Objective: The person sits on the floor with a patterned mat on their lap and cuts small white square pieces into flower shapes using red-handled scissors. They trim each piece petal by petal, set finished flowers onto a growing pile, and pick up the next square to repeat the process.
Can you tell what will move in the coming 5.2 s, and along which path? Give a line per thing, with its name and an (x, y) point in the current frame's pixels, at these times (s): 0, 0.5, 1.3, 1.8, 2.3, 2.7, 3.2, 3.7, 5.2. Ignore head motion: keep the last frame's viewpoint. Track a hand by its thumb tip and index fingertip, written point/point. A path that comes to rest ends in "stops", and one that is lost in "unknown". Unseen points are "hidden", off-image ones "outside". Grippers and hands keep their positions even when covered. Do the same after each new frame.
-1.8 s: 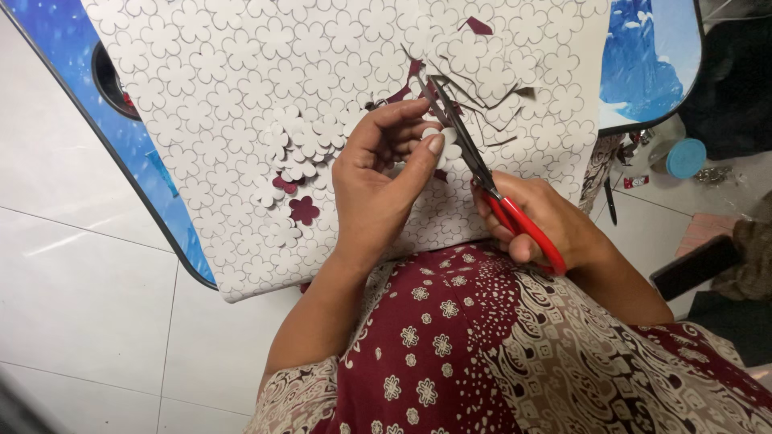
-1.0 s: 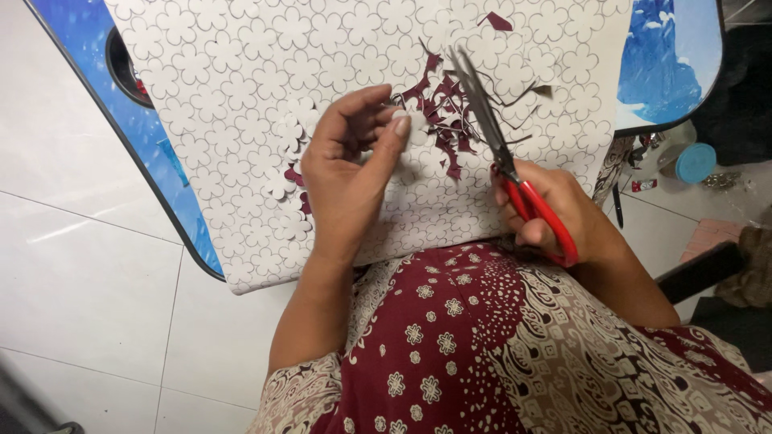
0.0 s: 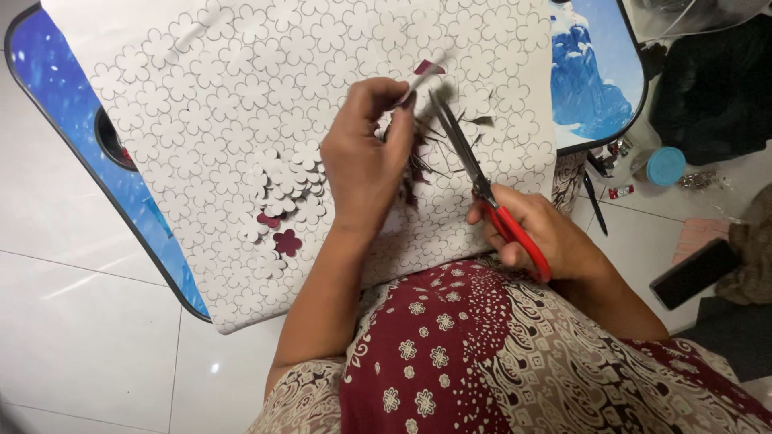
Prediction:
red-handled scissors: (486, 193) (470, 197) (474, 200) (477, 196) (472, 203) stops
white piece with flower outline: (416, 84) (413, 139) (419, 153) (416, 151) (420, 154) (427, 159) (429, 159) (422, 153) (429, 159)
white square with flower outline: (439, 63) (450, 113) (453, 128) (464, 137) stops
left hand: (400, 110)/(396, 95) (414, 157)/(396, 123) (424, 164)/(410, 133) (416, 162)/(400, 135) (420, 164)/(417, 135) (431, 167)/(418, 133) (431, 168)/(417, 139) (423, 163)/(407, 127) (424, 164)/(414, 139)
right hand: (513, 256)/(475, 221) (499, 266)/(460, 218) (498, 265)/(484, 232) (501, 254)/(459, 214) (493, 265)/(457, 215) (488, 266)/(454, 216) (495, 270)/(467, 226) (502, 267)/(477, 235) (508, 260)/(458, 222)

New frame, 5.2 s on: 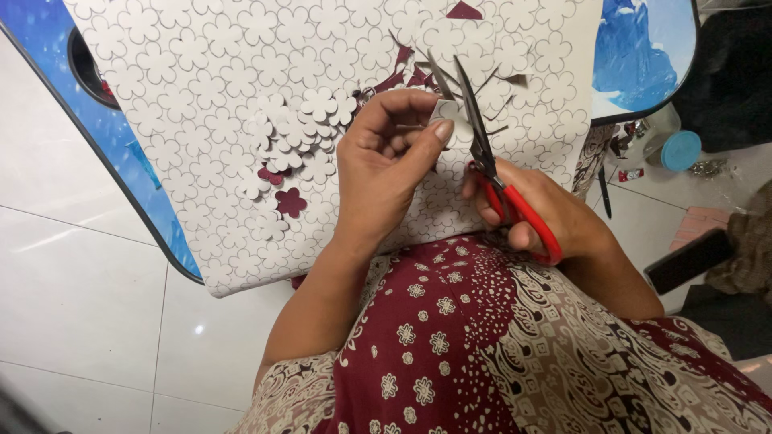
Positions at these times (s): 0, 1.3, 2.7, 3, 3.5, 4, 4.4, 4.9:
white piece with flower outline: (449, 122) (476, 126) (472, 137) (461, 135) (443, 129) (434, 126) (408, 109) (424, 110)
left hand: (443, 126)/(434, 98) (465, 147)/(450, 147) (463, 141)/(451, 112) (450, 136)/(439, 104) (431, 129)/(417, 98) (421, 123)/(405, 93) (391, 103)/(388, 77) (412, 112)/(379, 55)
right hand: (529, 234)/(469, 194) (512, 238)/(455, 182) (543, 241)/(474, 197) (542, 240)/(476, 205) (535, 238)/(487, 214) (533, 241)/(493, 220) (532, 230)/(494, 213) (534, 228)/(474, 190)

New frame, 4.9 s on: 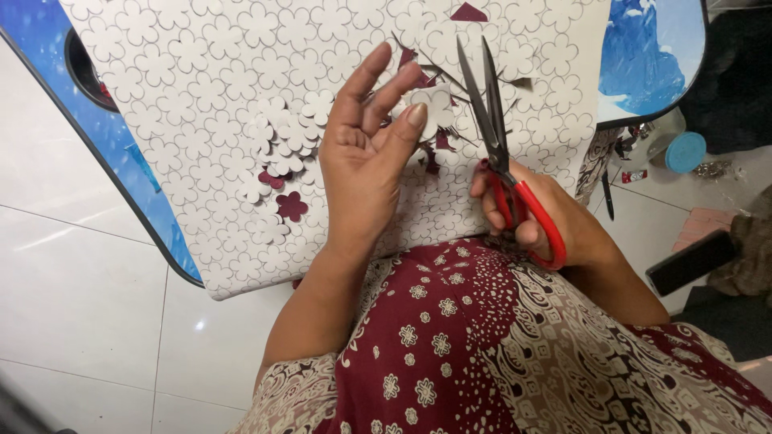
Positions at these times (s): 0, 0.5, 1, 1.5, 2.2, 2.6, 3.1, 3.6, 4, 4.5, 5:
red-handled scissors: (502, 169) (495, 177) (494, 179) (495, 178) (494, 177) (494, 182) (491, 183) (495, 178) (495, 179) (497, 173) (494, 171)
white piece with flower outline: (427, 112) (456, 125) (455, 126) (457, 125) (456, 125) (454, 125) (447, 127) (459, 130) (455, 130) (468, 127) (475, 132)
left hand: (415, 115)/(382, 57) (447, 128)/(428, 77) (447, 131)/(426, 83) (449, 129)/(430, 88) (448, 128)/(430, 90) (443, 124)/(423, 80) (436, 119)/(394, 56) (451, 131)/(404, 59) (450, 133)/(407, 57) (462, 144)/(441, 91) (479, 151)/(464, 131)
right hand: (538, 234)/(477, 192) (518, 250)/(471, 192) (513, 252)/(478, 197) (516, 251)/(481, 195) (513, 252)/(488, 199) (518, 259)/(500, 210) (515, 254)/(501, 214) (520, 250)/(486, 199) (523, 248)/(499, 208) (534, 241)/(473, 196) (527, 244)/(468, 187)

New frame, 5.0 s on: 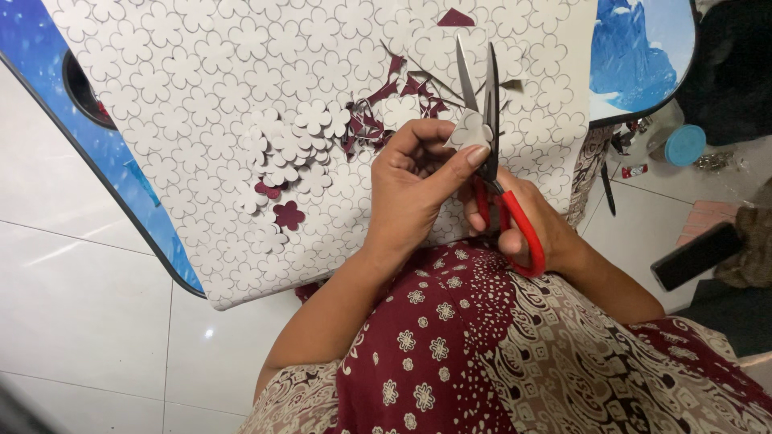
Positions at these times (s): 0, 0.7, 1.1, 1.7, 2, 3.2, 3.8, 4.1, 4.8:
white piece with flower outline: (469, 134) (470, 139) (463, 140) (434, 134) (450, 143) (441, 141) (455, 130) (460, 132) (453, 133)
left hand: (474, 153)/(458, 134) (464, 146)/(456, 123) (460, 144)/(447, 113) (433, 138)/(434, 112) (450, 144)/(440, 110) (445, 145)/(425, 102) (459, 143)/(437, 95) (465, 144)/(444, 98) (458, 145)/(438, 100)
right hand: (523, 245)/(465, 189) (521, 245)/(471, 198) (518, 245)/(478, 206) (516, 235)/(480, 204) (517, 252)/(465, 193) (517, 260)/(495, 216) (517, 255)/(470, 193) (526, 251)/(471, 192) (527, 255)/(488, 208)

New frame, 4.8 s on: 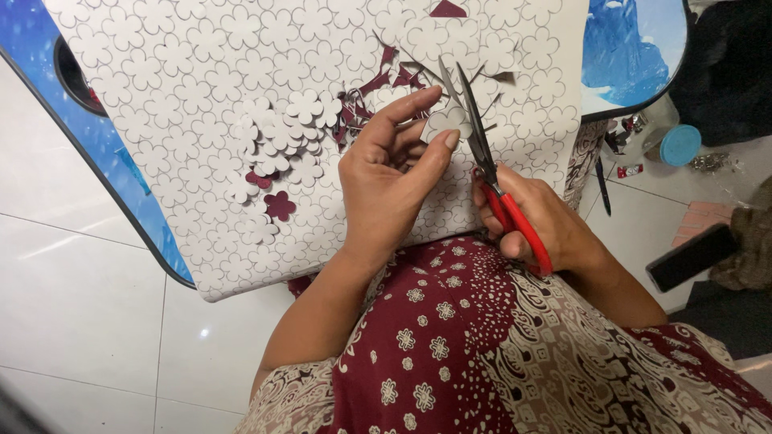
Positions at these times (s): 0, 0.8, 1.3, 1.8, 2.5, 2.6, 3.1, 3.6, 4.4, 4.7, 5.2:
red-handled scissors: (490, 177) (483, 179) (487, 182) (485, 184) (485, 176) (484, 171) (478, 166) (483, 172) (489, 176) stops
white piece with flower outline: (446, 127) (436, 114) (448, 127) (435, 131) (462, 134) (470, 129) (465, 126) (464, 139) (469, 148) (471, 146) (464, 148)
left hand: (452, 139)/(432, 93) (437, 128)/(405, 82) (451, 143)/(412, 75) (439, 142)/(398, 60) (454, 146)/(432, 91) (466, 145)/(453, 111) (465, 147)/(453, 127) (460, 143)/(450, 111) (466, 152)/(454, 123) (468, 151)/(458, 123) (459, 150)/(449, 116)
right hand: (518, 248)/(482, 204) (502, 247)/(481, 206) (515, 256)/(476, 205) (513, 257)/(502, 216) (522, 246)/(459, 195) (525, 250)/(452, 181) (511, 234)/(450, 172) (519, 250)/(452, 173) (522, 255)/(461, 166) (523, 249)/(459, 175) (523, 246)/(467, 197)

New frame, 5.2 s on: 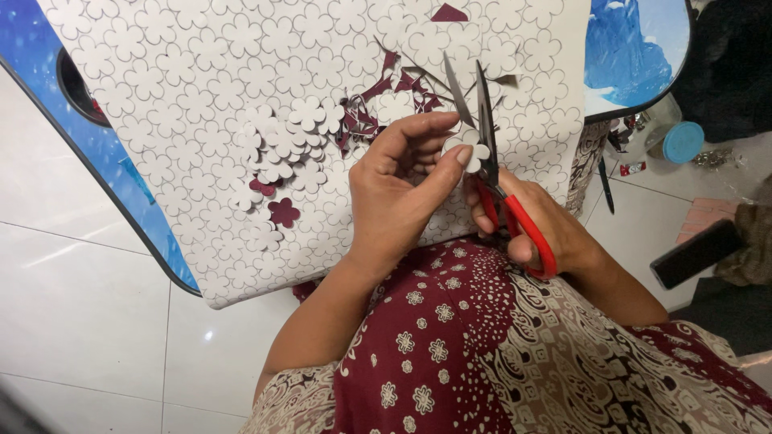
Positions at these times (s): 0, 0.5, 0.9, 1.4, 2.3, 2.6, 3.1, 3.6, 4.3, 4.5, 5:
white piece with flower outline: (467, 151) (448, 149) (431, 145) (440, 121) (447, 136) (435, 133) (447, 138) (443, 141) (446, 144) (442, 142) (468, 139)
left hand: (462, 153)/(451, 119) (442, 149)/(429, 104) (427, 142)/(409, 97) (448, 135)/(417, 86) (451, 154)/(426, 98) (438, 141)/(408, 89) (450, 147)/(422, 93) (449, 148)/(408, 82) (448, 148)/(394, 68) (445, 148)/(391, 66) (467, 154)/(437, 88)
right hand: (528, 249)/(470, 199) (530, 250)/(481, 212) (527, 248)/(490, 223) (511, 244)/(481, 206) (534, 255)/(486, 212) (523, 258)/(492, 219) (521, 254)/(465, 198) (528, 263)/(491, 216) (528, 261)/(474, 205) (528, 261)/(484, 212) (539, 250)/(470, 197)

